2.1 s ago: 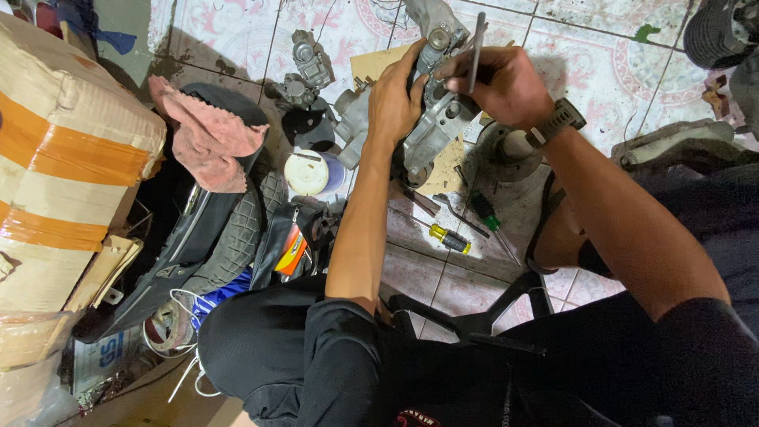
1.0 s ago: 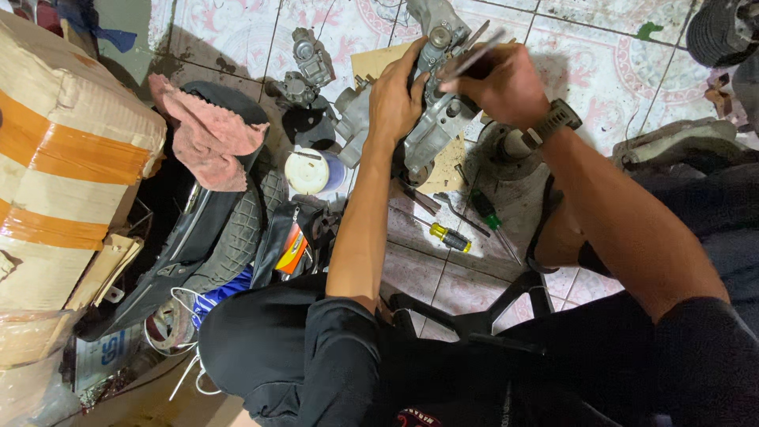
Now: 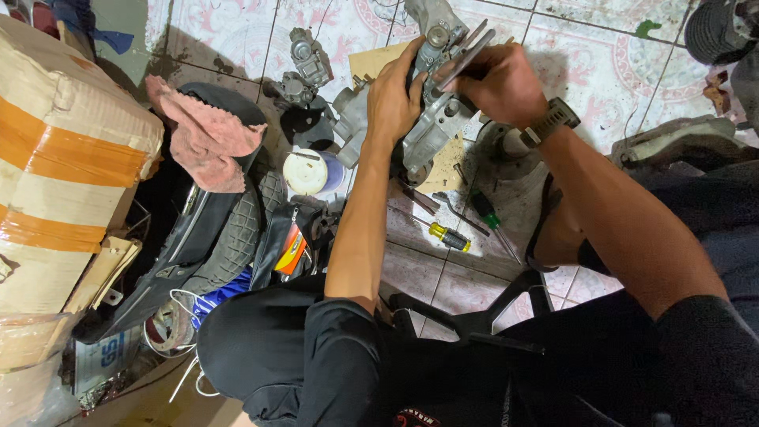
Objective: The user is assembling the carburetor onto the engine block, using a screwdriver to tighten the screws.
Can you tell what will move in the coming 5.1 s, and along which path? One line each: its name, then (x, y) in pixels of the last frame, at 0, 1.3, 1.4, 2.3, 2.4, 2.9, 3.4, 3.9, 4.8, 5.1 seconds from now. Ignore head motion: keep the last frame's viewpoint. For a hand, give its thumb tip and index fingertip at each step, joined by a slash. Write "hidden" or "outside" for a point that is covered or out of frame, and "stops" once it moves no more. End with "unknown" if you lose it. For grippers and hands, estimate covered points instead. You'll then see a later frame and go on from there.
metal T-handle socket wrench: (458, 65) (458, 63) (459, 65) hidden hidden hidden (484, 69) (456, 187) (431, 194) (431, 194)
grey metal carburetor: (432, 58) (432, 58) (432, 59) (440, 66) (441, 71) (441, 66) (439, 73) (439, 73) (439, 70) (442, 64)
left hand: (421, 74)/(421, 39) (420, 78)/(421, 35) (420, 77)/(421, 36) (423, 74)/(424, 33) (422, 76)/(423, 37) (422, 71)/(422, 32) (406, 75)/(406, 49) (415, 91)/(413, 59) (406, 97)/(410, 63) (407, 85)/(408, 56)
right hand: (439, 82)/(441, 77) (440, 83)/(440, 79) (439, 82)/(441, 78) (495, 69)/(451, 38) (457, 64)/(440, 5) (479, 61)/(476, 77) (523, 82)/(507, 70) (456, 199)/(460, 201) (442, 187)/(443, 183) (455, 164)/(458, 166)

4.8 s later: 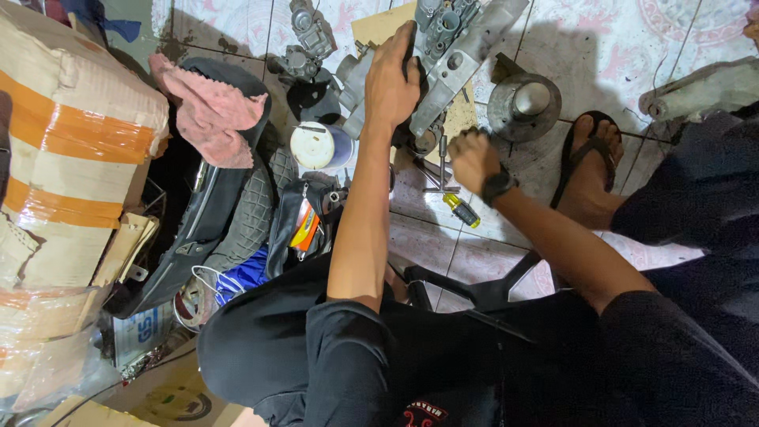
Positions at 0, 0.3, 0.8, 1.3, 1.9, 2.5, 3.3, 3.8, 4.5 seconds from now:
grey metal carburetor: (442, 28) (445, 21) (447, 6) (436, 11) (433, 21) (432, 25) (436, 21) stops
small metal bolt: hidden hidden hidden outside outside (454, 0) hidden hidden hidden
left hand: (409, 61)/(411, 23) (408, 48)/(408, 15) (432, 11)/outside (450, 29)/outside (453, 41)/outside (453, 45)/(418, 6) (455, 42)/outside (453, 45)/(419, 7) (453, 35)/(419, 1)
right hand: (453, 158)/(454, 154) (466, 134)/(470, 136) (471, 143)/(469, 142) outside outside (453, 10)/(452, 7) (458, 16)/(461, 17) (459, 12)/(460, 9) (453, 3)/outside

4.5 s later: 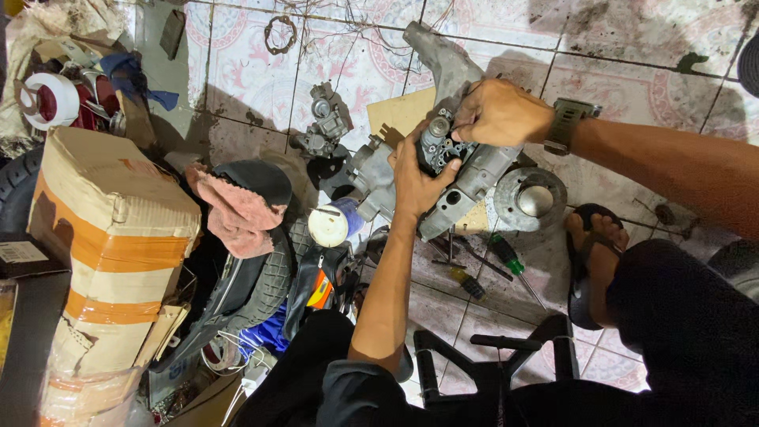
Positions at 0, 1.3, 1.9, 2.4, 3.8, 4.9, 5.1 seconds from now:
right hand: (457, 136)/(459, 127) (458, 136)/(461, 133) (449, 137)/(485, 133) (452, 141)/(465, 132) (451, 145)/(471, 135) (454, 135)/(475, 136) (461, 125)/(464, 128)

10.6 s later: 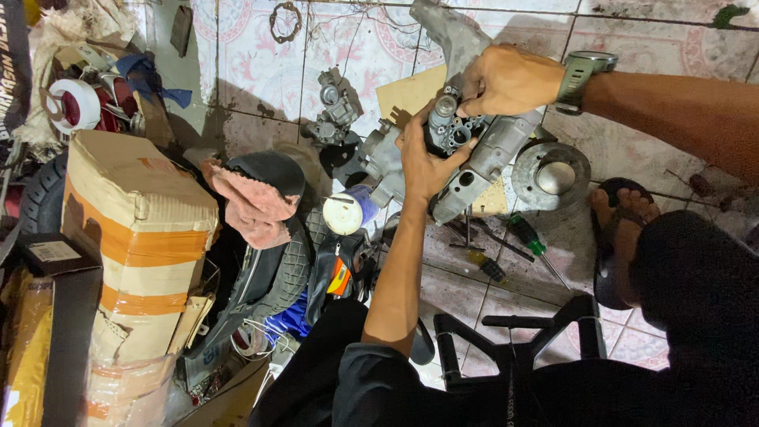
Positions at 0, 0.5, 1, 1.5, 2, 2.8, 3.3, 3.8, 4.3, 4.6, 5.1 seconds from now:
left hand: (473, 142)/(433, 103) (473, 143)/(433, 103) (473, 142)/(432, 102) (472, 142)/(432, 102) (473, 142)/(434, 103) (474, 145)/(439, 99) (475, 143)/(435, 106) (475, 143)/(435, 107) (440, 138)/(436, 102) (433, 135)/(438, 102) (439, 136)/(436, 101)

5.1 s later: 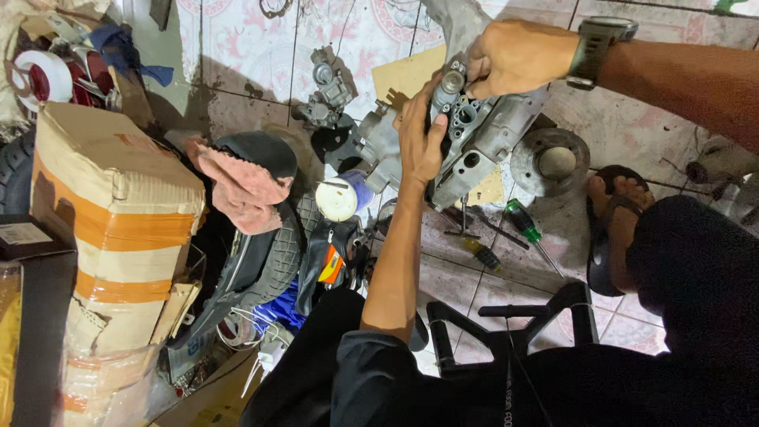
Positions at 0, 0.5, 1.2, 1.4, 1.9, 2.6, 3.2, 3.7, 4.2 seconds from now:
small metal bolt: hidden hidden hidden hidden (479, 84) (480, 84) hidden hidden (500, 46)
left hand: (443, 115)/(439, 79) (461, 120)/(440, 76) (478, 124)/(443, 76) stops
right hand: (474, 92)/(480, 82) (474, 91)/(495, 76) (471, 92)/(483, 81) (469, 89)/(489, 81) (472, 91)/(482, 82) (473, 91)/(486, 83) (468, 91)/(491, 83) (473, 91)/(486, 86) (483, 54)/(491, 58)

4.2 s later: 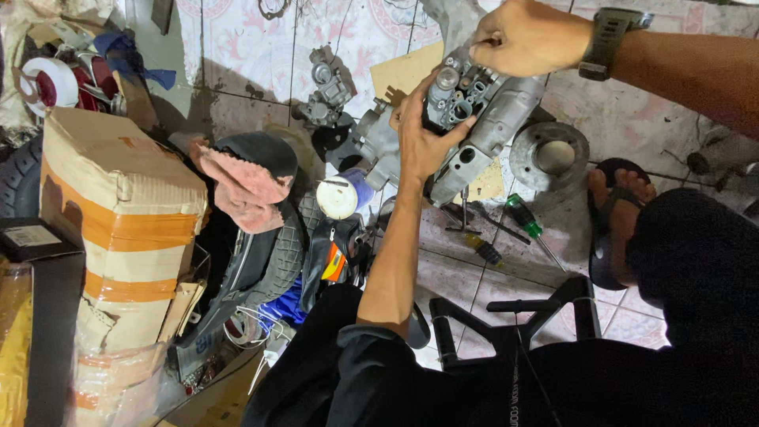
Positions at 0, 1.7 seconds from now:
right hand: (472, 51)/(481, 55) (471, 75)/(485, 74)

